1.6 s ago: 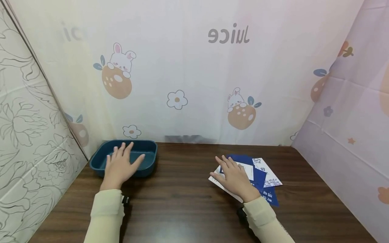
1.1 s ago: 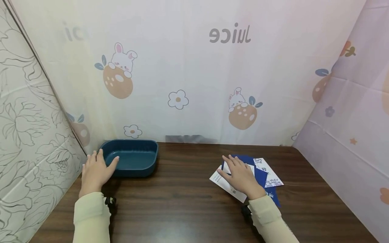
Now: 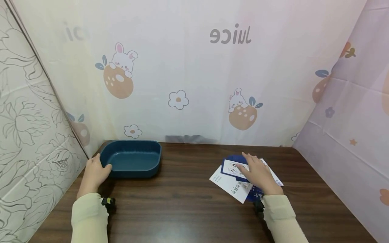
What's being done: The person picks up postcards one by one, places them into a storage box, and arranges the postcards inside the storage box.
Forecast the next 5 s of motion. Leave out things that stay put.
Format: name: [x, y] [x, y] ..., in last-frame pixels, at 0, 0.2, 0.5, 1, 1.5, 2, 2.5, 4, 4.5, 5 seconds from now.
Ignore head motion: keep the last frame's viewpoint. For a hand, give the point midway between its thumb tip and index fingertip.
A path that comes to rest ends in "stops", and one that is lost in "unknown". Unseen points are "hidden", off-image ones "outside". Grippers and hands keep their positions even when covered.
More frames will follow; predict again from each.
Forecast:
teal plastic storage box: [129, 159] [133, 160] [141, 161] [148, 162] [157, 166] [164, 168] [168, 170] stops
left hand: [107, 160] [110, 160] [117, 161] [124, 162] [133, 167] [139, 169] [143, 168] [146, 161] stops
right hand: [247, 160] [249, 159] [253, 159] [257, 159] [257, 161] [246, 164] unknown

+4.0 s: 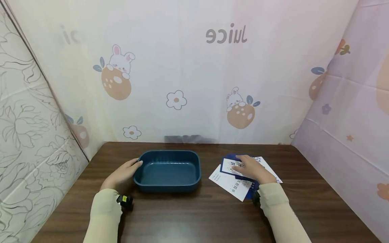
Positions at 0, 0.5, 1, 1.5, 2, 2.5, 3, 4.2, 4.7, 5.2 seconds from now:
white postcard with blue border: [237, 168] [237, 168] [237, 168] [238, 168] [238, 167] [237, 163] [233, 157] [192, 155] [181, 157] [172, 166]
right hand: [241, 163] [241, 166] [241, 167] [241, 166] [240, 162] [242, 155] [241, 148] [197, 145] [186, 147] [176, 155]

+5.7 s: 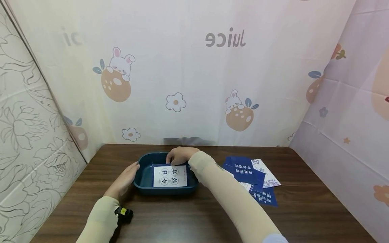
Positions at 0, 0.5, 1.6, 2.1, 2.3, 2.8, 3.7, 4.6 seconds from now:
right hand: [175, 166] [174, 169] [176, 171] [181, 170] [183, 167] [197, 158] [236, 161] [255, 171]

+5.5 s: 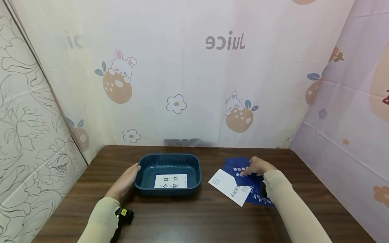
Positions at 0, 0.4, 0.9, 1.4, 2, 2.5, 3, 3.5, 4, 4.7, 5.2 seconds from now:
blue postcard with white characters: [247, 173] [245, 171] [240, 167] [239, 166] [235, 162] [232, 160] [222, 159] [205, 161] [189, 160] [173, 163] [170, 167]
right hand: [253, 171] [253, 170] [250, 162] [249, 159] [245, 155] [243, 153] [232, 151] [215, 151] [199, 149] [182, 150] [178, 155]

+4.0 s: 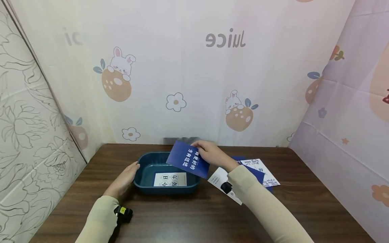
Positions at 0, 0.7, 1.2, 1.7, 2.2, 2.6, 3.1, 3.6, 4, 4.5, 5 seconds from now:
blue postcard with white characters: [188, 159] [173, 161] [170, 166] [169, 172] [170, 174] [170, 175] [170, 175] [171, 178] stops
right hand: [199, 148] [182, 149] [177, 154] [176, 159] [175, 164] [175, 165] [176, 165] [175, 167] [176, 168] [181, 167] [204, 162]

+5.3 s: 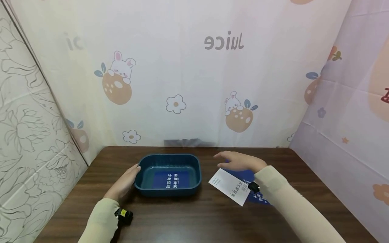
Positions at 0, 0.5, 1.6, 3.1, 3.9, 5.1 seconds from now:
white postcard with gray text: [230, 187] [230, 187] [230, 187] [227, 183] [227, 176] [214, 163]
right hand: [222, 163] [237, 168] [237, 183] [232, 176] [234, 165] [224, 154]

